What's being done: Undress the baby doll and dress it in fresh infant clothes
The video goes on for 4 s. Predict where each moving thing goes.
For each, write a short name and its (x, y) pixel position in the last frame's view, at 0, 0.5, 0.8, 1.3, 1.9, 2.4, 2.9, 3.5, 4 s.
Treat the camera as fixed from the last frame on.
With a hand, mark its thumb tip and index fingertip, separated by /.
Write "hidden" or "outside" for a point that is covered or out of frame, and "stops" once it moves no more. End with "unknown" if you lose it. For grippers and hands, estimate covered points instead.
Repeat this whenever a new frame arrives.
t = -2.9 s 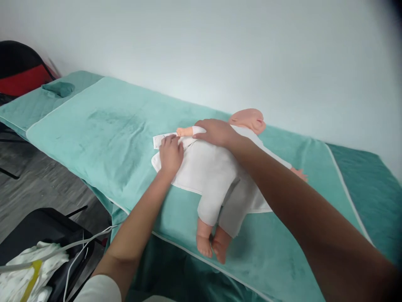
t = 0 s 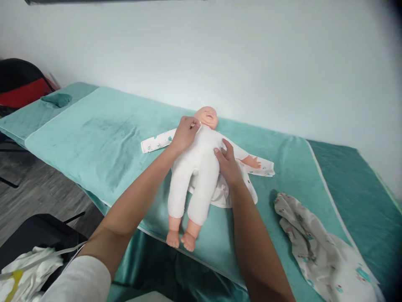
left hand: (197, 123)/(198, 127) (188, 149)/(179, 151) (180, 158)/(168, 162) (202, 159)/(206, 157) (174, 170)/(176, 167) (183, 174)/(185, 178) (189, 174)/(195, 174) (207, 148)/(206, 138) (222, 141)/(221, 136)
right hand: (214, 148)/(221, 140) (215, 148)/(220, 139) (215, 148)/(220, 138) (215, 148)/(220, 139) (220, 147)/(221, 144) (220, 147)/(221, 145) (245, 151)/(246, 147) (272, 153)/(268, 151) (260, 149)/(258, 145)

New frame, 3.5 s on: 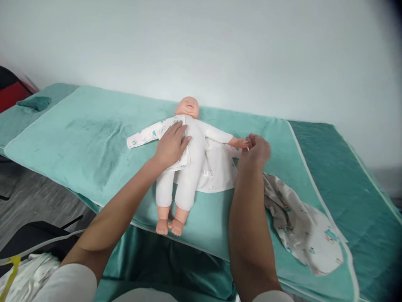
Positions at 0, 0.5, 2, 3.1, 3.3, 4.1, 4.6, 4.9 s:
baby doll with white cloth body: (183, 143) (184, 143) (173, 140) (180, 147) stops
white baby shirt with teal print: (187, 148) (192, 148) (203, 152) (181, 147) (181, 147) (182, 146) (177, 145) (178, 144)
left hand: (189, 138)/(188, 128) (205, 129)/(204, 125) (200, 132)/(203, 129) (178, 117)/(182, 119) (180, 120)/(180, 117) (128, 140)/(131, 131) (124, 139)/(128, 130) (125, 139)/(129, 130)
right hand: (253, 136)/(250, 136) (243, 133)/(240, 130) (264, 124)/(253, 138) (195, 157)/(188, 142) (196, 145)/(192, 141) (213, 144)/(215, 145) (188, 161)/(190, 152) (188, 170)/(183, 163)

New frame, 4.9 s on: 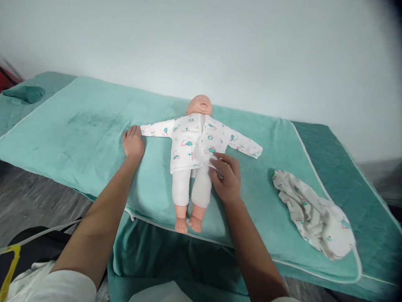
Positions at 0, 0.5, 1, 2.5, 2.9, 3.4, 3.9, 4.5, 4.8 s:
baby doll with white cloth body: (196, 145) (196, 145) (196, 145) (198, 143) (200, 130) (198, 135) stops
white baby shirt with teal print: (197, 143) (199, 145) (196, 144) (208, 138) (211, 120) (211, 139) stops
white baby pants with teal print: (313, 215) (313, 215) (313, 215) (313, 215) (313, 215) (313, 215) (330, 221) (240, 172) hidden
left hand: (137, 136)/(140, 127) (138, 136)/(141, 126) (138, 136)/(141, 126) (183, 135)/(184, 130) (180, 128)/(179, 122) (144, 127)/(149, 122) (144, 136)/(142, 129) (200, 182)/(198, 164) (214, 213)/(184, 129)
right hand: (212, 169)/(210, 162) (221, 164)/(217, 162) (206, 123)/(206, 124) (221, 135)/(212, 138) (225, 128)/(215, 129) (255, 140)/(251, 139) (282, 186)/(287, 180) (244, 124)/(237, 118) (229, 84)/(236, 34)

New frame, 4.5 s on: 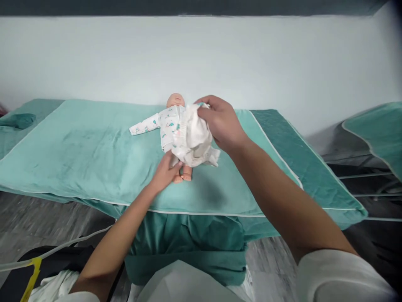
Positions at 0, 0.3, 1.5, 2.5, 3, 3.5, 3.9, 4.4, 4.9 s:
white baby pants with teal print: (194, 137) (167, 129) (152, 180) (166, 167) (162, 164) (168, 167) (165, 170) (171, 169) (182, 178)
left hand: (183, 162)/(180, 150) (179, 157)/(156, 115) (151, 122)/(159, 125) (149, 136)/(156, 131) (154, 141)/(156, 138) (169, 146)/(169, 144) (174, 153)/(174, 150) (170, 148)/(170, 142) (184, 165)/(183, 163)
right hand: (196, 112)/(192, 109) (170, 90)/(165, 71) (155, 110)/(164, 129) (165, 150)/(169, 156) unknown

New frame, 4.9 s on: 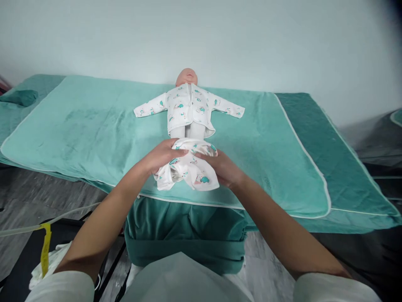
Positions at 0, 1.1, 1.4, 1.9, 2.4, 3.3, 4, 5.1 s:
white baby pants with teal print: (188, 166) (196, 176) (195, 166) (189, 151) (195, 146) (185, 142) (186, 145) (180, 142)
left hand: (192, 152)/(190, 150) (200, 162)/(202, 160) (205, 151)/(205, 150) (195, 133)/(194, 130) (197, 131)/(199, 124) (191, 127)/(186, 128) (193, 134)/(186, 127) (183, 127)/(180, 129)
right hand: (194, 154)/(189, 151) (203, 167)/(205, 165) (206, 153)/(206, 152) (209, 143)/(209, 141) unknown

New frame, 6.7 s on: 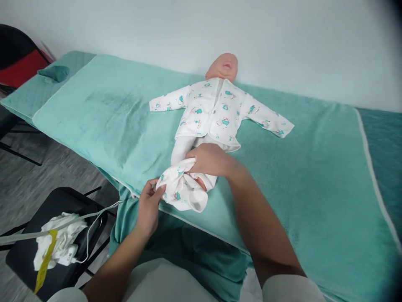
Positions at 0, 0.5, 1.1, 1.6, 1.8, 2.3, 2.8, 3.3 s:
white baby shirt with teal print: (212, 112) (212, 112) (212, 112) (212, 112) (212, 112) (212, 112) (216, 103) (215, 115)
white baby pants with teal print: (184, 185) (186, 181) (182, 170) (185, 157) (187, 154) (196, 157) stops
left hand: (168, 185)/(166, 184) (171, 189)/(171, 169) (170, 163)/(166, 158) (170, 142)/(172, 136) (172, 143)/(176, 136) (173, 128)/(174, 125) (197, 129)/(201, 124) (157, 117)/(153, 119)
right hand: (186, 170)/(191, 168) (184, 164)/(193, 165) (183, 165)/(191, 163) (188, 150)/(189, 153) (193, 146)/(193, 147) (219, 132)/(225, 130) (214, 128)/(214, 132) (282, 143)/(282, 150)

